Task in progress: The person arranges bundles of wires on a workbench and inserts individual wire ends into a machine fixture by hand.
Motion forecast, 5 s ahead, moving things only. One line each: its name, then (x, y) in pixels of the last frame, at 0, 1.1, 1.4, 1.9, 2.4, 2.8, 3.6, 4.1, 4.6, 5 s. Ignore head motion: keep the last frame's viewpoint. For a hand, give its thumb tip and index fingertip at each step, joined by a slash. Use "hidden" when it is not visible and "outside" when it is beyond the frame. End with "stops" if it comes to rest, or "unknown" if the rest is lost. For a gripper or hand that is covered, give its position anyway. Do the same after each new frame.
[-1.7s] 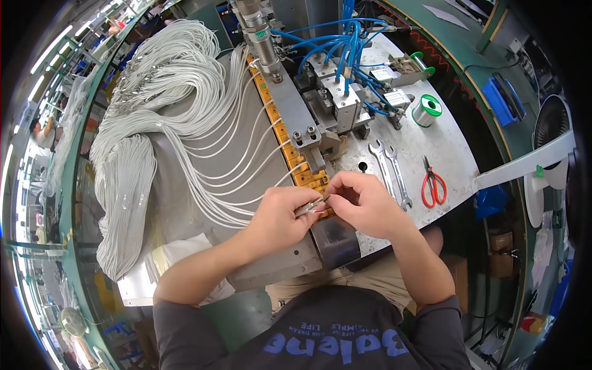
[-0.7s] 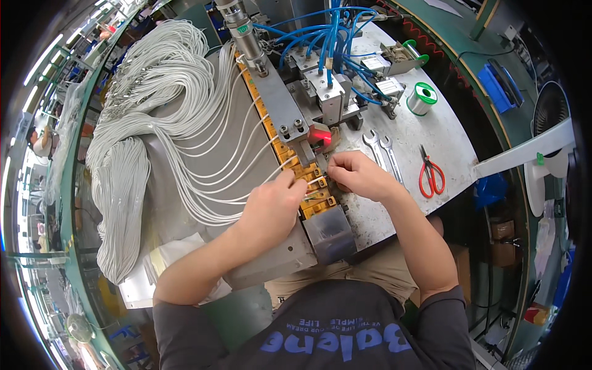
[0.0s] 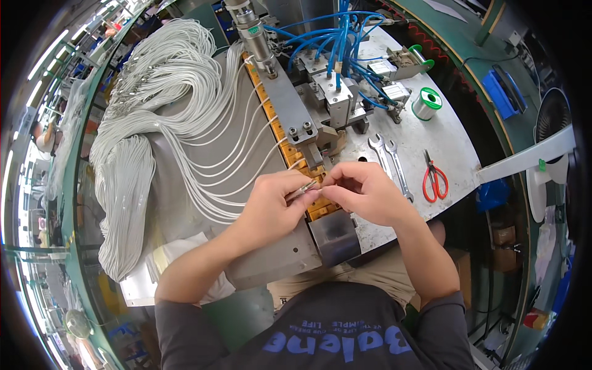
left hand: (312, 187)/(314, 180) (312, 202)/(310, 198) (298, 197)/(303, 187) (298, 188)/(305, 179) (310, 196)/(309, 201) (319, 200)/(317, 206) (322, 203)/(321, 206) (322, 211)/(317, 211) (302, 197)/(300, 193) (307, 192)/(310, 192)
right hand: (329, 190)/(329, 191) (341, 187)/(343, 195) (334, 174)/(337, 182) (318, 187)/(320, 189) (332, 187)/(331, 190) (328, 196)/(328, 197) (330, 196)/(330, 197) (332, 202)/(337, 206) (335, 176)/(338, 183) (336, 178)/(335, 181)

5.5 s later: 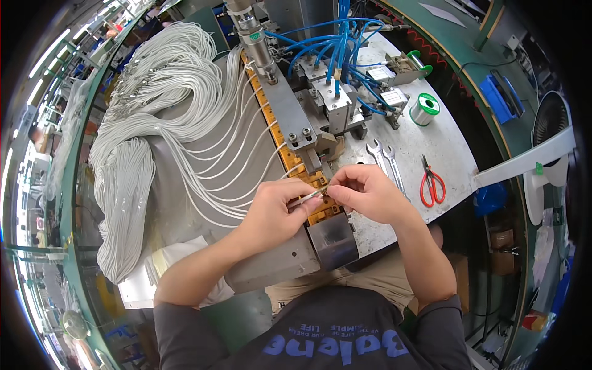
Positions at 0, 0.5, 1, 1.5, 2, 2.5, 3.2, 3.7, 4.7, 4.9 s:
left hand: (318, 201)/(316, 198) (319, 208)/(318, 207) (309, 204)/(310, 199) (308, 195)/(311, 186) (304, 182)/(308, 174) (318, 206)/(315, 208) (318, 208)/(319, 203) (317, 207)/(317, 206) (319, 220)/(319, 219) (317, 212)/(314, 210)
right hand: (333, 193)/(332, 196) (330, 197)/(330, 201) (342, 189)/(345, 197) (338, 177)/(339, 184) (319, 188)/(320, 188) (330, 201)/(330, 198) (331, 206)/(331, 200) (332, 203)/(330, 205) (330, 210)/(333, 212) (336, 200)/(341, 206)

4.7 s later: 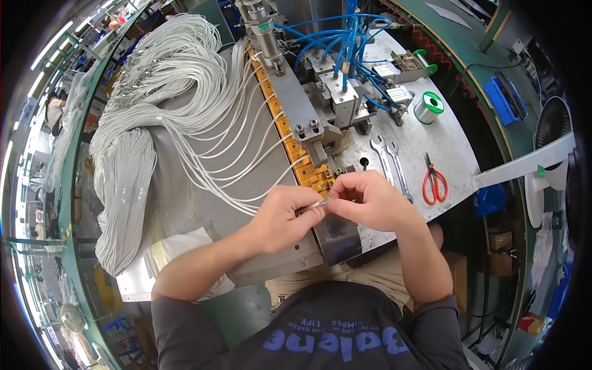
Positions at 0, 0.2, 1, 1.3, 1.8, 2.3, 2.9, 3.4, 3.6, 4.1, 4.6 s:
left hand: (322, 214)/(322, 213) (319, 205)/(317, 204) (313, 191)/(313, 185) (321, 183)/(321, 181) (325, 200)/(322, 206) (324, 214)/(324, 212) (305, 188)/(301, 183) (310, 193)/(309, 188) (317, 191)/(317, 185) (323, 199)/(321, 196) (323, 202)/(323, 197)
right hand: (334, 204)/(336, 206) (339, 195)/(344, 200) (343, 175)/(342, 179) (337, 187)/(335, 186) (338, 194)/(337, 195) (337, 201)/(338, 205) (337, 170)/(340, 178) (344, 170)/(344, 176) (325, 189)/(325, 186) (336, 193)/(335, 192) (336, 198)/(335, 194)

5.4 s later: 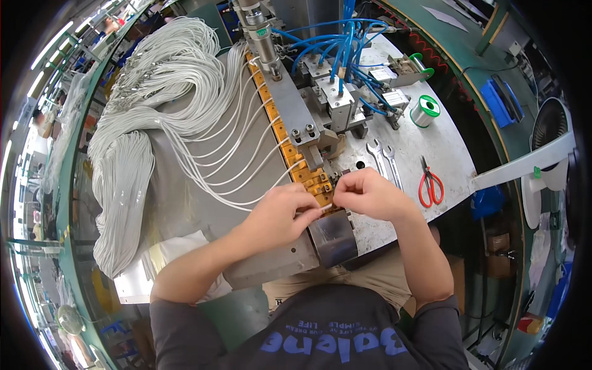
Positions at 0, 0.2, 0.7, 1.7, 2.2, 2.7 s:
thick bundle of white wires: hidden hidden hidden (117, 132) (117, 132) (108, 143)
left hand: (316, 210)/(316, 207) (309, 198)/(307, 195) (303, 205)/(306, 198) (247, 49)/(243, 50) (162, 76)/(147, 77) (101, 130)/(94, 139)
right hand: (338, 199)/(341, 204) (340, 184)/(339, 193) (344, 166)/(347, 174) (321, 251)/(318, 247) (326, 248)/(323, 245) (324, 230)/(326, 229)

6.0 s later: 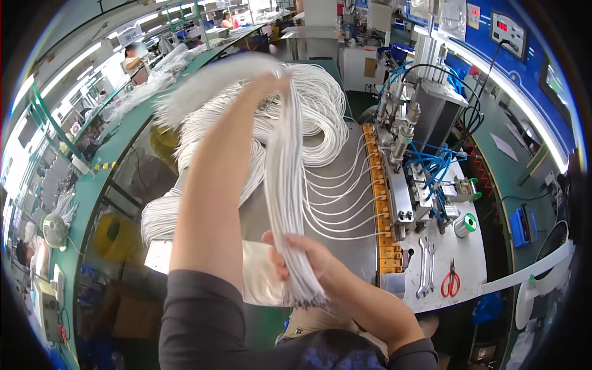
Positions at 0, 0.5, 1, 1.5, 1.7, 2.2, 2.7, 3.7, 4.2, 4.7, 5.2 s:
thick bundle of white wires: (286, 148) (287, 168) (289, 172) (293, 176) (284, 175) (275, 178) (273, 173) stops
small bundle of white wires: hidden hidden hidden (309, 179) (292, 182) (338, 188) (316, 212) (336, 195) (323, 199) (331, 195) (330, 190)
left hand: (289, 76)/(275, 84) (274, 198)/(282, 206) (280, 209)/(287, 211) (275, 206)/(290, 212) (268, 204)/(283, 210) (250, 252)/(249, 252) (306, 181)/(312, 188) (366, 271)/(388, 262) (373, 271)/(372, 270) (393, 247)/(393, 251) (397, 257)/(392, 256)
right hand: (287, 239)/(266, 247) (264, 229)/(259, 238) (289, 147)/(290, 153) (300, 151)/(298, 157) (278, 206)/(272, 215) (380, 255)/(365, 262) (344, 302)/(331, 307) (382, 285)/(371, 289) (398, 257)/(399, 242) (402, 257)/(401, 253) (402, 259)/(401, 259)

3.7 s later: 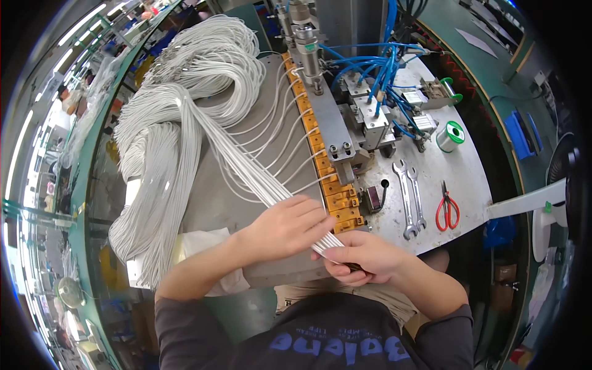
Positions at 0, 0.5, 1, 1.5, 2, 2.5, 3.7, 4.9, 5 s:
small bundle of white wires: (236, 159) (228, 168) (230, 162) (227, 156) (233, 164) (231, 169) stops
left hand: (309, 236)/(331, 221) (321, 232)/(321, 230) (337, 197)/(341, 200) (345, 210)/(341, 207) (347, 213)/(343, 215) (341, 226)/(338, 224) (323, 212)/(331, 204) (346, 217)/(344, 212) (346, 216)/(344, 212)
right hand: (331, 252)/(319, 258) (342, 212)/(342, 190) (355, 207)/(353, 200) (354, 210)/(354, 209) (355, 209)/(355, 210) (359, 215)/(362, 220) (360, 191)/(363, 199) (353, 211)/(353, 210) (352, 211)/(351, 210)

